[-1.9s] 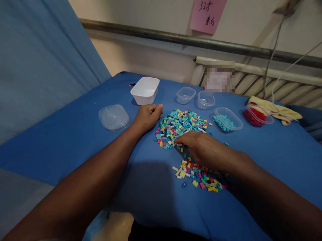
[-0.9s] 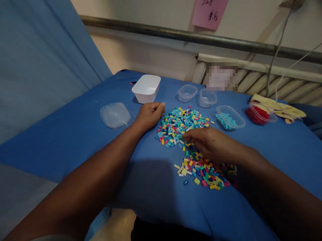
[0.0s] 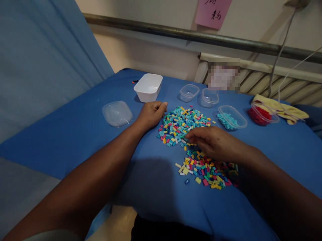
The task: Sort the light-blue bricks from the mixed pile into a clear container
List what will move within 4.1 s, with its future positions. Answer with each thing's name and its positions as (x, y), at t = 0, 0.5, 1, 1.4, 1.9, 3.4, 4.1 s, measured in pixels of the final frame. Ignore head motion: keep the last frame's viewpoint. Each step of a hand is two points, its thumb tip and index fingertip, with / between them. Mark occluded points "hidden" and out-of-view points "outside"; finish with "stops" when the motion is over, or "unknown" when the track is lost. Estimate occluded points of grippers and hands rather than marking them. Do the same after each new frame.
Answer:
right hand: (198, 142)/(186, 143) (199, 141)/(186, 142) (195, 149)/(179, 151) (203, 143)/(196, 145) (192, 142)/(188, 143) (184, 145)/(179, 147) (183, 150)/(184, 154)

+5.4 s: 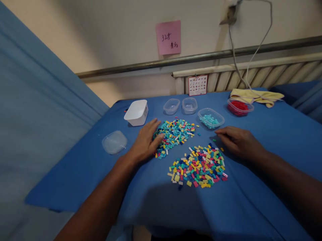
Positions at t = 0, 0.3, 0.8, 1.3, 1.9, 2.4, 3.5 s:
pile of mostly light-blue bricks: (174, 135) (179, 131) (175, 128) (172, 128) (175, 129) (175, 128) (179, 132)
left hand: (162, 136)/(160, 123) (173, 145)/(172, 131) (189, 139)/(187, 125) (200, 134)/(200, 128) (188, 140)/(186, 127) (186, 133)/(184, 123) (189, 150)/(184, 133)
right hand: (220, 137)/(213, 135) (217, 137)/(212, 136) (213, 143)/(207, 144) (215, 140)/(208, 140) (213, 145)/(208, 146) (205, 171)/(192, 152) (210, 148)/(201, 141)

